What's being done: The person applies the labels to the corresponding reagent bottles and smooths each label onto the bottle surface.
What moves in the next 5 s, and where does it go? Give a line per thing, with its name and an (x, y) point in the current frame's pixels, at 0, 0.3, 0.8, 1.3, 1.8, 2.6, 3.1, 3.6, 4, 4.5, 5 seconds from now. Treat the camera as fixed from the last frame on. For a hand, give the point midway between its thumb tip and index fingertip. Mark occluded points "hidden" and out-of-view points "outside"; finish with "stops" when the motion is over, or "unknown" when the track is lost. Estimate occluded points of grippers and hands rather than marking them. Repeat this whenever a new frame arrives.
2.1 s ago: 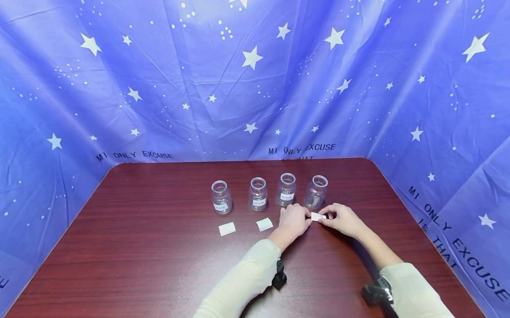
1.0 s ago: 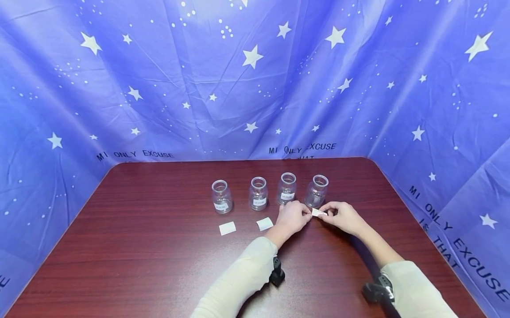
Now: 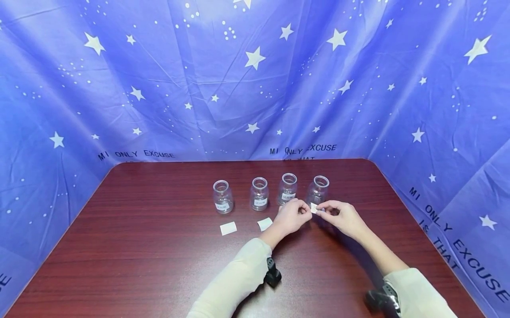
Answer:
white adhesive label: (316, 208) (315, 209) (315, 209) (317, 208) (325, 202) (329, 199) (326, 202) (319, 203) (314, 202) stops
white label backing paper: (315, 208) (314, 209) (314, 209) (315, 209) (317, 207) (313, 219) stops
left hand: (313, 215) (317, 212) (318, 212) (315, 214) (315, 215) (314, 227) (311, 226) (311, 214) (314, 205) (312, 199) (308, 201)
right hand: (322, 212) (321, 212) (320, 212) (325, 209) (337, 202) (344, 200) (339, 202) (332, 203) (327, 203) (321, 207) (316, 209)

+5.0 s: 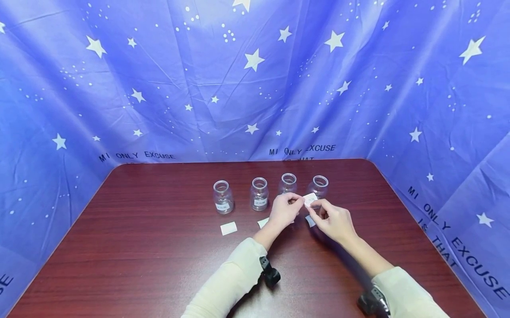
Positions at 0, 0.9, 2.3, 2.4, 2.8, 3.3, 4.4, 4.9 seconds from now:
right hand: (315, 209) (324, 205) (328, 204) (328, 204) (328, 203) (328, 203) (327, 195) (328, 194)

